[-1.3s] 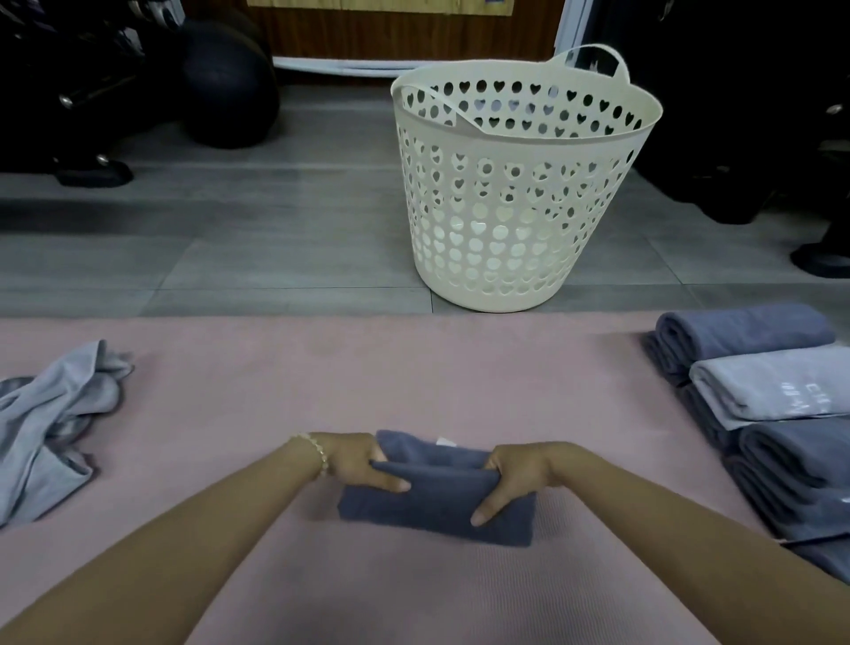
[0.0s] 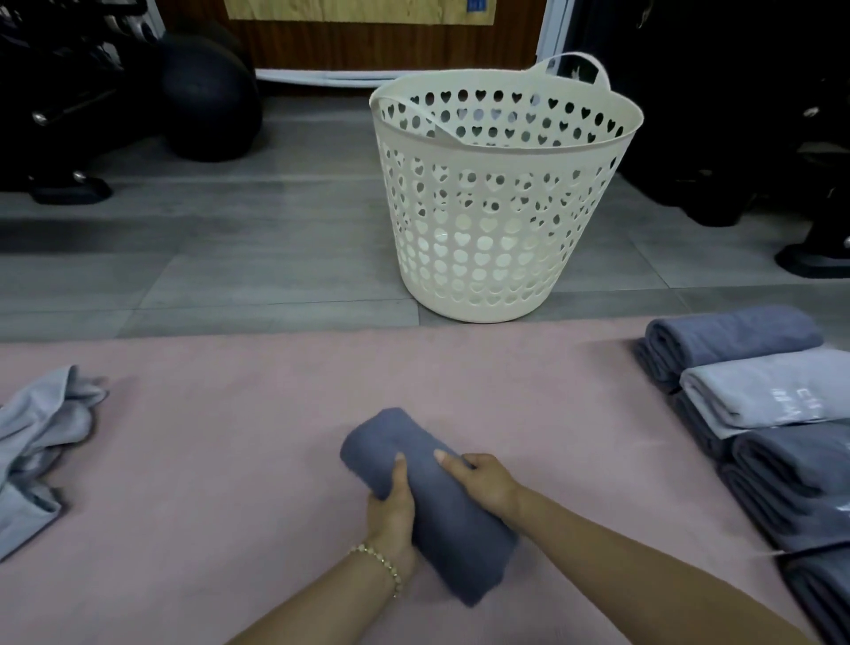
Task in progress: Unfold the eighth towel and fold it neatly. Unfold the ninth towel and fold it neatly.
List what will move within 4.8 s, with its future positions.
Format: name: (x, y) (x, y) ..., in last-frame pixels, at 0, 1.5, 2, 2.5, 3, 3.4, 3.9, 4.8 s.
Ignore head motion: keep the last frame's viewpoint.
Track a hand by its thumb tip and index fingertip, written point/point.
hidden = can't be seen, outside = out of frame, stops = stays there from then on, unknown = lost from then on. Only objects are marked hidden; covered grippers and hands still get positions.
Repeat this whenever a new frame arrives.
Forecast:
dark blue-gray towel: (432, 503) outside outside stops
light gray towel with logo: (37, 450) (37, 450) (37, 450) (37, 450) (37, 450) (37, 450) (23, 490) (253, 491)
left hand: (407, 452)/(412, 474) (844, 512)/(842, 467) (831, 502)/(814, 457) (527, 365)/(503, 325) outside outside outside (386, 419)/(376, 393)
right hand: (432, 452)/(441, 484) outside outside (594, 366)/(615, 321) (164, 434)/(177, 386) (18, 525)/(66, 478) outside (510, 459)/(526, 476)

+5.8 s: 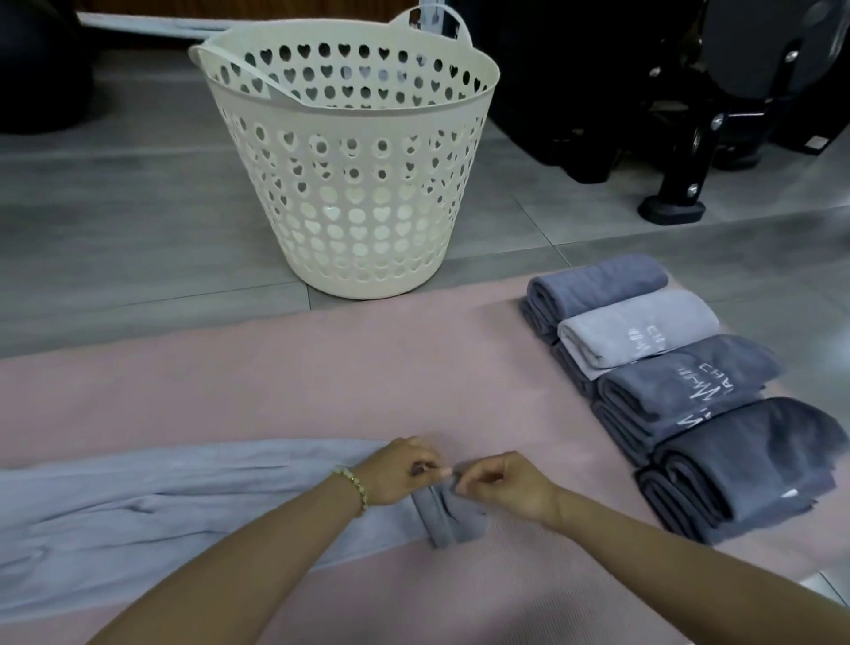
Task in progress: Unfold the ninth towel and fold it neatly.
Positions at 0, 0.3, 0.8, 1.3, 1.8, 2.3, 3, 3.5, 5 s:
light gray towel with logo: (212, 516) (204, 519) (191, 525) (337, 425) (403, 378) (443, 440) (394, 454) (288, 494) (201, 489)
left hand: (452, 462)/(436, 479) (439, 461)/(436, 476) (443, 487)/(424, 481) (470, 256)/(446, 283) (449, 134)/(443, 159) (479, 340)/(479, 320) (488, 385)/(478, 364) (208, 419)/(205, 399) outside
right hand: (458, 494)/(455, 494) (420, 553)/(442, 547) (418, 567)/(416, 525) (495, 258)/(463, 277) (522, 348)/(495, 361) (553, 439)/(559, 446) (574, 468)/(592, 472) (402, 416)/(409, 394) outside

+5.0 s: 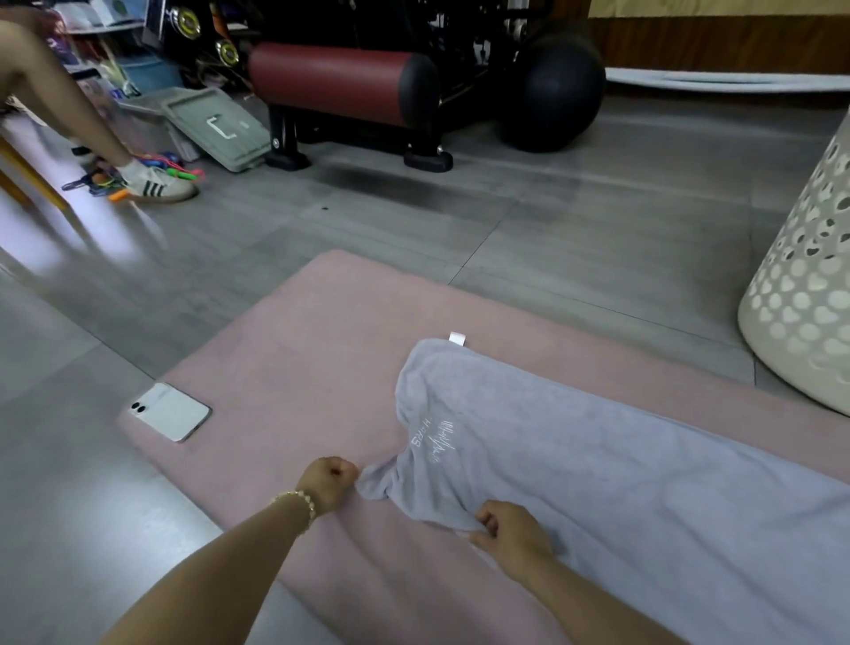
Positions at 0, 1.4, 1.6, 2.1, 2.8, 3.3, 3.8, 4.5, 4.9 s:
light gray towel with logo: (624, 492) (812, 603) outside outside outside outside outside outside outside
left hand: (355, 467)/(355, 481) outside outside outside outside outside outside outside (824, 150)/(802, 192)
right hand: (460, 535)/(476, 535) outside outside outside outside outside outside outside outside

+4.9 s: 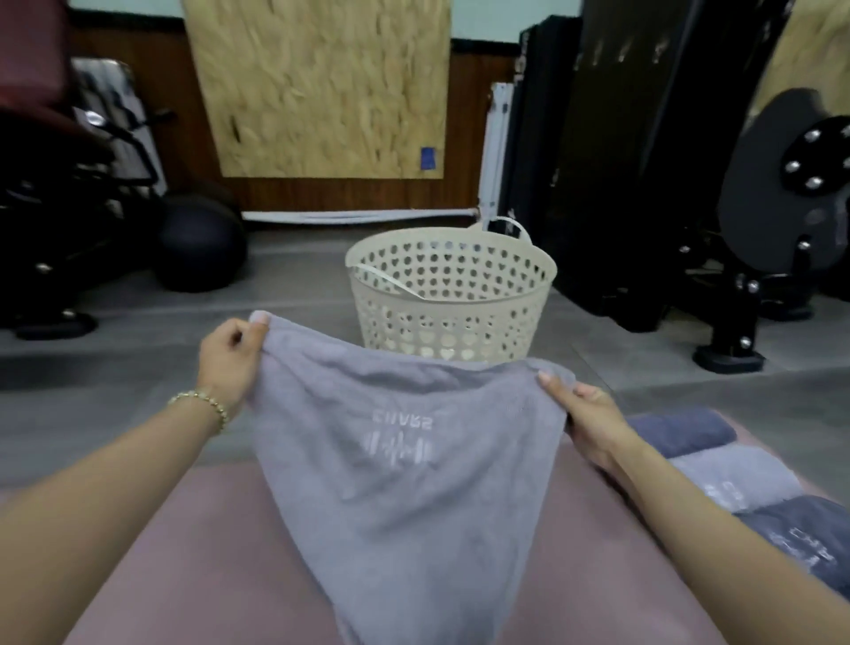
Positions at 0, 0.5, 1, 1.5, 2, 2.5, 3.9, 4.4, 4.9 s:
light gray towel with logo: (405, 492) (362, 433) (393, 597) (381, 566) (377, 601) (371, 606) (360, 618) (367, 616) (363, 612)
left hand: (264, 315)/(255, 346) (237, 273)/(272, 294) (243, 465)/(229, 481) (261, 452)/(256, 445) (280, 627)/(238, 620) outside outside outside outside
right hand: (534, 377)/(525, 387) (542, 277)/(488, 287) (510, 448)/(514, 449) (484, 428)/(485, 424) (500, 624)/(522, 620) outside outside outside outside

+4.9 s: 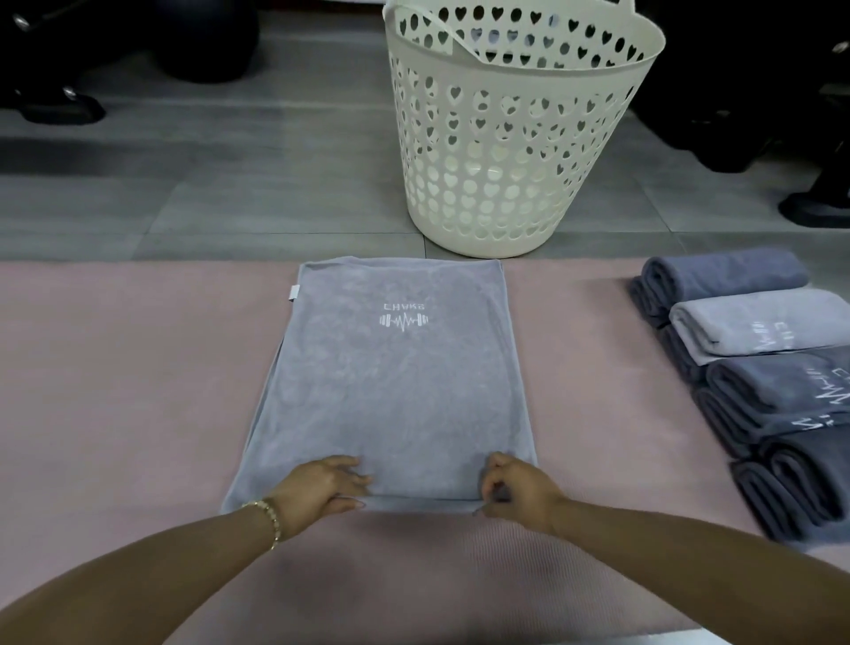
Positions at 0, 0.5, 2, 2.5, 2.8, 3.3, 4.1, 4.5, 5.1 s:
light gray towel with logo: (392, 388) (396, 334) (415, 414) (417, 407) (427, 388) (425, 392) (426, 384) (428, 253) (422, 395)
left hand: (373, 499)/(365, 506) (305, 306)/(261, 293) (319, 434)/(315, 405) (321, 377)/(318, 386) (334, 321)/(325, 327) (346, 336)/(340, 319) (326, 299)/(319, 334) (302, 196)/(302, 237) (353, 419)/(347, 402)
right hand: (479, 521)/(484, 502) (499, 342)/(531, 320) (493, 414)/(496, 378) (515, 378)/(531, 378) (529, 335)/(534, 338) (505, 352)/(515, 335) (509, 300)/(522, 327) (543, 221)/(556, 253) (486, 411)/(493, 394)

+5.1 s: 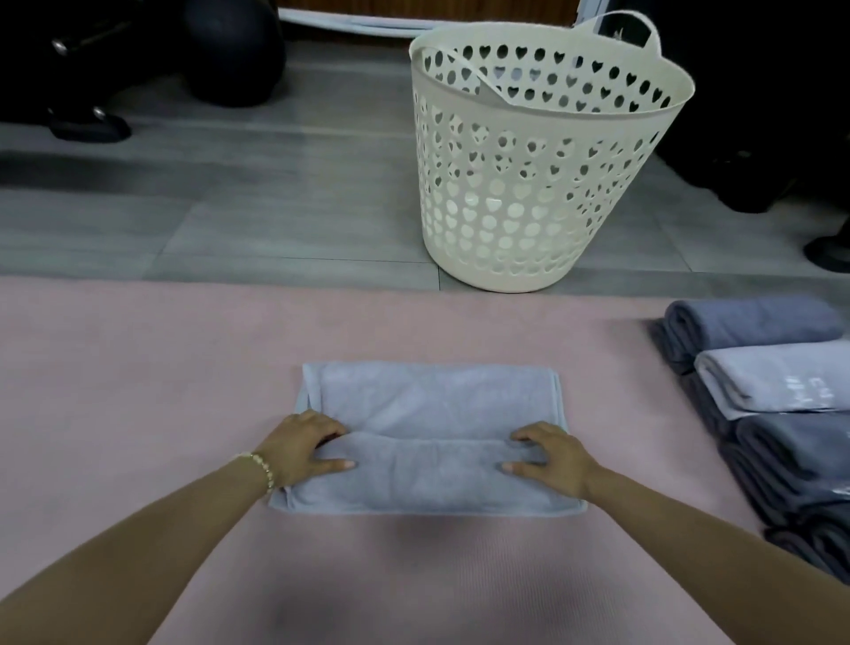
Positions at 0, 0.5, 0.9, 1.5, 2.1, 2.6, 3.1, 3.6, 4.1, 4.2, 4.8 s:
light gray towel with logo: (432, 439) (428, 438) (430, 440) (435, 442) (480, 436) (505, 436) (504, 444) (516, 433) (524, 439) (521, 437) (521, 428)
left hand: (358, 465)/(352, 442) (325, 439)/(312, 414) (312, 460)/(299, 483) (319, 452)/(310, 469) (469, 405)/(463, 375) (491, 435)/(484, 394) (515, 373)/(495, 361) (520, 379)/(511, 389) (471, 435)/(450, 385) (474, 502)/(474, 443) (487, 456)/(477, 445)
right hand: (501, 463)/(506, 441) (532, 444)/(549, 439) (557, 475)/(579, 491) (455, 474)/(462, 449) (531, 398)/(478, 428) (537, 430)/(551, 405) (541, 450)/(568, 447) (585, 468)/(562, 460) (571, 421)/(584, 403) (535, 476)/(532, 430) (520, 513)/(517, 444)

